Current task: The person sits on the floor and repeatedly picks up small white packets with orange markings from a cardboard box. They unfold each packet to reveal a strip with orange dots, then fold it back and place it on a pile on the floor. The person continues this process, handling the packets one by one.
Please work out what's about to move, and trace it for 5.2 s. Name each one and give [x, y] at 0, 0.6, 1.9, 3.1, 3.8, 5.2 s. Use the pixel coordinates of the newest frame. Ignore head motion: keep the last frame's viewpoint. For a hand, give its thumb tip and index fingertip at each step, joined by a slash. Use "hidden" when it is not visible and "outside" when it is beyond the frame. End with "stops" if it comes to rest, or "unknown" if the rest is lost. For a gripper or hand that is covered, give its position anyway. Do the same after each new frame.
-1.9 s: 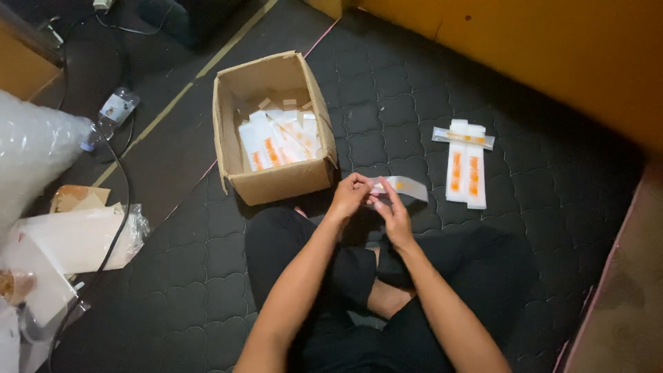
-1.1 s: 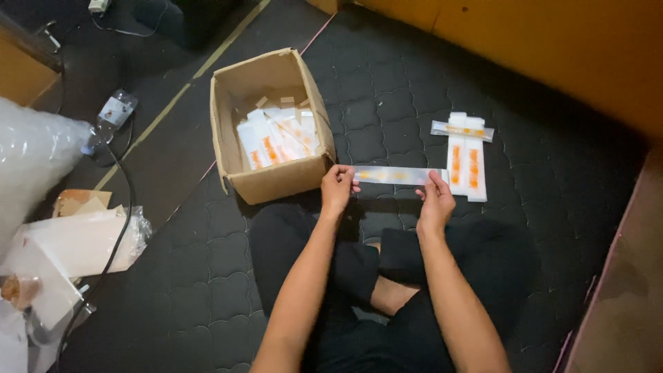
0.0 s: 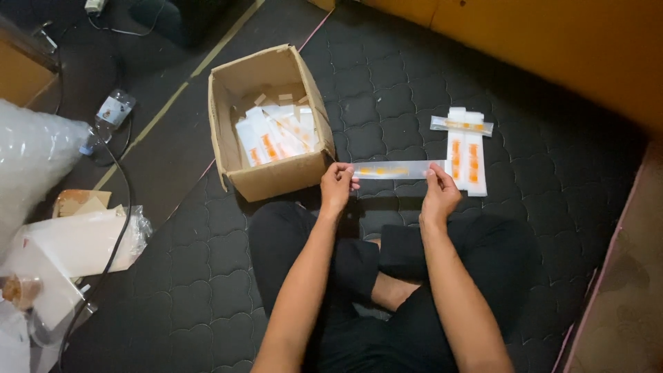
clear plastic sleeve with orange print: [396, 170] [392, 183] [366, 182] [366, 181] [379, 178] [371, 176]
left hand: [350, 170]/[352, 168] [374, 175]/[373, 158] [363, 140]/[364, 141] [365, 145]/[367, 146] [379, 158]/[382, 160] [366, 131]/[368, 137]
right hand: [429, 170]/[435, 162] [397, 159]/[399, 154] [371, 223]/[371, 219] [371, 224]/[375, 224] [417, 153]/[381, 161] [411, 199]/[377, 215]

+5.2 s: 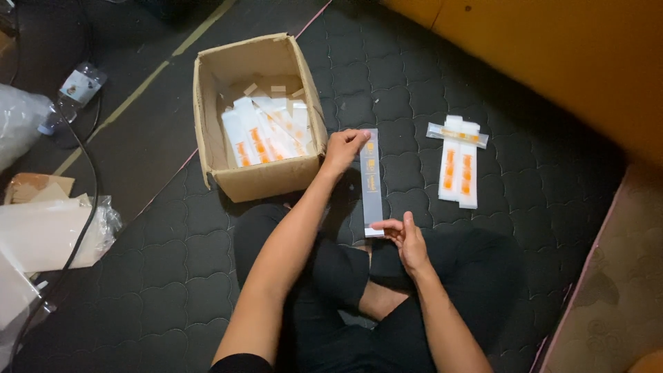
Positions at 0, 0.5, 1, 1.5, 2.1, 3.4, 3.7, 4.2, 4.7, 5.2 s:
clear plastic sleeve with orange print: [371, 182] [400, 176] [392, 170] [394, 183] [389, 178] [386, 184] [389, 198] [393, 191] [377, 187] [380, 188]
left hand: [369, 135]/[370, 141] [351, 162]/[352, 161] [352, 170]/[354, 172] [352, 183]/[354, 184] [339, 180]/[341, 179] [363, 186]/[368, 189] [375, 195]/[376, 193] [356, 191]/[353, 191] [337, 184]/[334, 184] [338, 192]/[335, 190]
right hand: [411, 211]/[373, 223] [439, 184]/[447, 182] [370, 211]/[379, 186] [401, 197]/[405, 174] [435, 191]/[434, 173] [368, 217]/[366, 210] [367, 220]/[374, 188] [403, 207]/[401, 178] [430, 201]/[421, 175] [430, 196]/[424, 173]

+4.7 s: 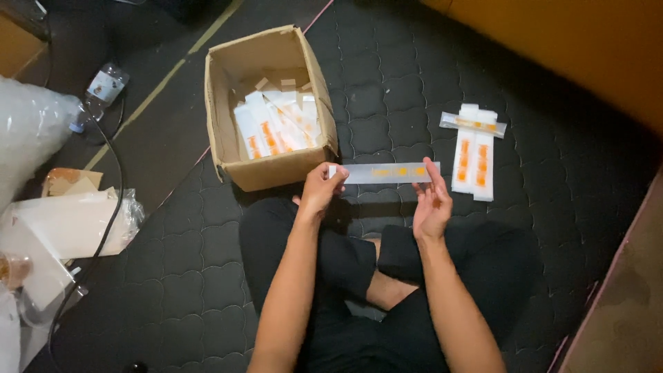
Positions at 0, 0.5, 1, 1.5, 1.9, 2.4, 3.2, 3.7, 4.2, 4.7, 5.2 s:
clear plastic sleeve with orange print: [385, 173] [389, 175] [390, 196] [396, 171] [388, 174] [395, 175] [402, 168] [392, 162] [410, 174] [409, 170] [413, 167]
left hand: [346, 171]/[343, 172] [347, 180]/[345, 178] [389, 172]/[391, 165] [390, 129]/[391, 130] [379, 126]/[380, 126] [384, 125]/[386, 122] [361, 153]/[363, 150] [360, 172]/[361, 169] [371, 183]/[374, 178] [361, 176]/[364, 172] [363, 175]/[367, 173]
right hand: [439, 186]/[430, 160] [440, 181]/[433, 158] [393, 184]/[387, 185] [399, 189]/[384, 187] [397, 223]/[382, 219] [406, 224]/[394, 222] [443, 193]/[439, 188] [444, 190]/[438, 190] [378, 190]/[386, 165] [444, 178]/[449, 160] [434, 172]/[450, 159]

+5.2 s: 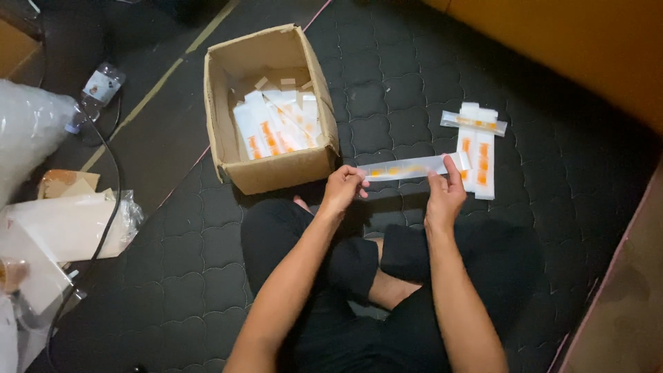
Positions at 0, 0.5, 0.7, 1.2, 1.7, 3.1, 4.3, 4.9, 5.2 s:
clear plastic sleeve with orange print: [410, 168] [410, 175] [410, 182] [385, 181] [385, 181] [383, 182] [389, 170] [405, 169] [433, 169]
narrow clear bundle of orange-printed sleeves: [473, 123] [473, 123] [473, 123] [473, 123] [473, 123] [473, 123] [456, 118] [457, 123] [501, 100]
left hand: [360, 176]/[364, 174] [363, 195]/[364, 195] [374, 211]/[373, 200] [386, 154]/[379, 172] [384, 140]/[387, 147] [381, 140]/[383, 144] [386, 163]/[382, 155] [402, 158]/[396, 153] [433, 159]/[425, 153]
right hand: [430, 172]/[447, 159] [426, 170]/[443, 155] [417, 165]/[419, 154] [384, 191]/[376, 188] [385, 233]/[377, 229] [387, 219]/[385, 215] [460, 134]/[458, 117] [454, 134]/[455, 122] [487, 124]/[497, 109]

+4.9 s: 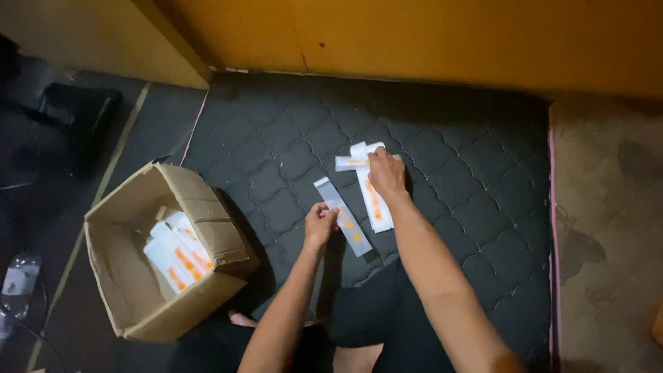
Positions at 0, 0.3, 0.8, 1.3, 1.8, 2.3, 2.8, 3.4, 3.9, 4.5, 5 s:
clear plastic sleeve with orange print: [344, 217] [370, 207] [373, 203] [370, 202] hidden hidden hidden hidden hidden hidden hidden
narrow clear bundle of orange-printed sleeves: [366, 163] [383, 138] [382, 154] [366, 163] [371, 196] stops
clear plastic sleeve with orange print: hidden hidden hidden hidden hidden hidden hidden [232, 251] [196, 244] [277, 249] [316, 248]
left hand: [336, 209]/[331, 205] [365, 198]/[357, 194] [378, 188]/[365, 178] [370, 193]/[355, 195] [166, 237]/[159, 248] [205, 255]/[219, 259] [249, 257]/[241, 249] [225, 241]/[227, 243] [182, 243]/[183, 243] [248, 244]/[250, 253] [279, 269]/[289, 266]
right hand: [374, 168]/[370, 157] [390, 156]/[393, 139] [392, 168]/[392, 154] [376, 173]/[374, 151] [246, 250]/[237, 237] [185, 273]/[199, 255] [244, 286]/[246, 269] [227, 245]/[238, 233] [194, 247]/[193, 244] [311, 259]/[309, 248] [354, 229]/[365, 210]

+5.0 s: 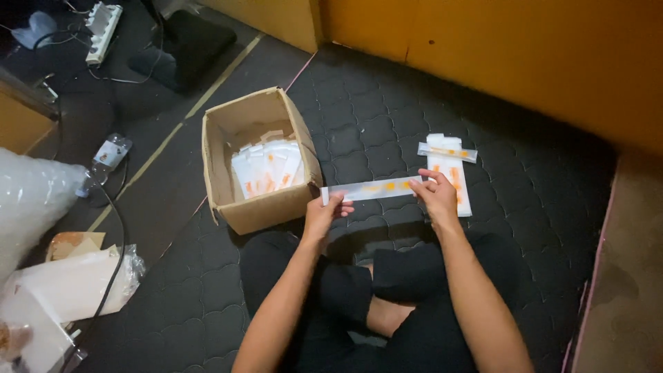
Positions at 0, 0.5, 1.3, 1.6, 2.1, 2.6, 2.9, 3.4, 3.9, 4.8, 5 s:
clear plastic sleeve with orange print: [373, 190] [366, 194] [377, 191] [374, 188] [366, 190] [387, 219] [375, 228] [366, 212] [365, 211] [368, 209] [385, 191]
left hand: [340, 195]/[345, 197] [349, 198]/[353, 202] [345, 197]/[352, 199] [342, 195]/[347, 196] [336, 198]/[340, 198] [358, 204]/[361, 192] [364, 207]/[366, 205] [355, 168]/[356, 169] [350, 166]/[351, 166] stops
right hand: [410, 182]/[421, 172] [346, 219]/[351, 199] [392, 194]/[392, 178] [407, 191]/[407, 176] [412, 189]/[412, 174] [398, 188]/[378, 207] [383, 196]/[365, 213] [384, 201]/[364, 217] [392, 222]/[366, 239] [388, 224]/[374, 238] [403, 221]/[407, 218]

